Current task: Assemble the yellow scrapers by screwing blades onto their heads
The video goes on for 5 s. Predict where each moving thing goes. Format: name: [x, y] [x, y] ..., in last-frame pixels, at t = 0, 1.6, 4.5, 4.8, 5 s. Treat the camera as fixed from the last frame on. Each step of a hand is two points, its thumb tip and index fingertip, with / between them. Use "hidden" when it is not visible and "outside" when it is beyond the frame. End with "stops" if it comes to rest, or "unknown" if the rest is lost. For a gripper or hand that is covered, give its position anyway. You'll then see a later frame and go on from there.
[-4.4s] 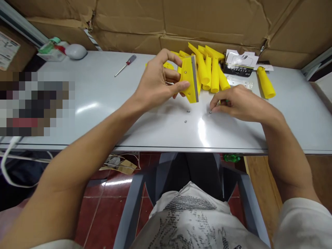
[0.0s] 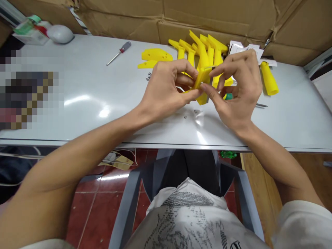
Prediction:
yellow scraper with blade: [187, 86] [166, 87] [174, 87] [158, 66] [145, 56]
green and yellow screwdriver: [239, 100] hidden [245, 41] [221, 85] [211, 105]
left hand: [218, 92]/[195, 85] [198, 96]/[198, 92] [199, 102]/[205, 96] [187, 82]/[193, 67] [173, 66]/[178, 43]

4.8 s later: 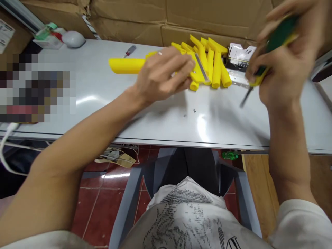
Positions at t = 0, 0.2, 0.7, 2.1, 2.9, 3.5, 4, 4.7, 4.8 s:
yellow scraper with blade: [160, 67] [148, 59] [152, 63] [177, 102] [184, 104] [181, 107] [180, 106] [179, 111] [179, 111]
green and yellow screwdriver: [218, 86] [209, 104] [198, 112] [226, 108] [230, 108] [253, 81] [259, 88] [226, 112] [227, 112]
left hand: [187, 82]/[193, 68] [173, 68]/[178, 46] [178, 73]/[186, 62] [197, 110]/[197, 109] [201, 99]/[211, 95] [201, 97]/[208, 94] [200, 97]/[205, 100] [199, 100]/[203, 93] [198, 100]/[203, 92]

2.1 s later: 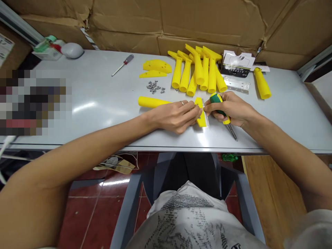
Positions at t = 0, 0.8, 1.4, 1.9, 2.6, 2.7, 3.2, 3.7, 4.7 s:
yellow scraper with blade: [175, 108] [182, 110] [179, 112] [178, 112] [177, 117] [178, 117] [181, 115] [181, 114] [179, 116]
green and yellow screwdriver: [223, 113] [227, 113] [246, 88] [252, 95] [223, 117] [223, 116] [227, 120] [227, 117] [234, 98]
left hand: [195, 116]/[195, 114] [199, 105]/[208, 101] [199, 102]/[205, 99] [197, 102]/[203, 105] [196, 105]/[200, 99] [196, 105]/[200, 98] [200, 105]/[201, 94] [201, 103]/[202, 94] [198, 109]/[205, 107]
right hand: [196, 111]/[209, 107] [206, 113]/[212, 107] [234, 75]/[236, 70] [237, 78]/[249, 82] [204, 119]/[216, 107] [202, 118]/[216, 107] [203, 117]/[219, 110] [200, 115]/[218, 107] [219, 87]/[243, 81]

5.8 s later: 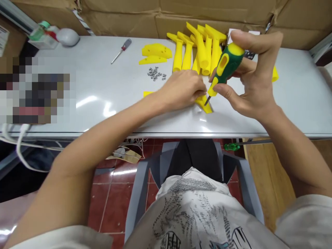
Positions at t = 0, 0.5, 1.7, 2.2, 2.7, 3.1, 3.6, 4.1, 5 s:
yellow scraper with blade: [181, 98] [187, 95] [187, 92] stops
green and yellow screwdriver: [224, 71] [232, 66] [251, 54] [248, 59] [245, 62] [236, 59] [247, 53] [247, 60] [241, 64]
left hand: [198, 90]/[198, 97] [199, 95]/[207, 95] [194, 96]/[208, 96] [195, 96]/[207, 96] [198, 95]/[206, 96] [200, 95]/[209, 93] [196, 98]/[209, 94] [195, 97]/[208, 94] [197, 99]/[209, 94]
right hand: [211, 99]/[215, 33] [224, 101]/[232, 34] [245, 103]/[283, 20] unknown

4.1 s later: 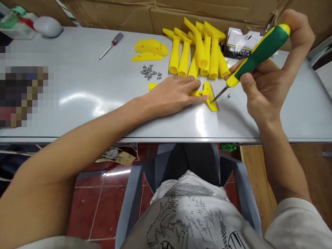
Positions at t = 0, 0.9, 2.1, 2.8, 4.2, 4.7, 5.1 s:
green and yellow screwdriver: [251, 62] [243, 66] [248, 63] [238, 60] [245, 60] [238, 57] [241, 56]
right hand: [257, 90]/[291, 20] [213, 80]/[246, 39] [260, 100]/[283, 23] [210, 82]/[244, 25] [248, 91]/[273, 16] [241, 93]/[247, 6] [241, 93]/[247, 8]

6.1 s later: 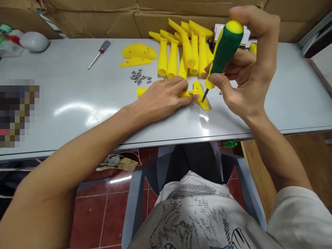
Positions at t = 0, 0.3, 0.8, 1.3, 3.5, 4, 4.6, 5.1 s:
yellow scraper with blade: [174, 93] [175, 99] [177, 99] [175, 90] [174, 99] [175, 99] [180, 97] [182, 96]
green and yellow screwdriver: [224, 54] [224, 55] [270, 23] [229, 88] [234, 83] stops
small metal screw: [220, 93] [220, 93] [220, 93] hidden [219, 93] [217, 83] [216, 80] [207, 83]
left hand: [186, 101]/[198, 96] [182, 102]/[198, 97] [181, 99]/[200, 97] [184, 95]/[200, 75] [228, 147]/[229, 133] [194, 105]/[195, 98] [190, 97]/[195, 87] [193, 98]/[197, 89]

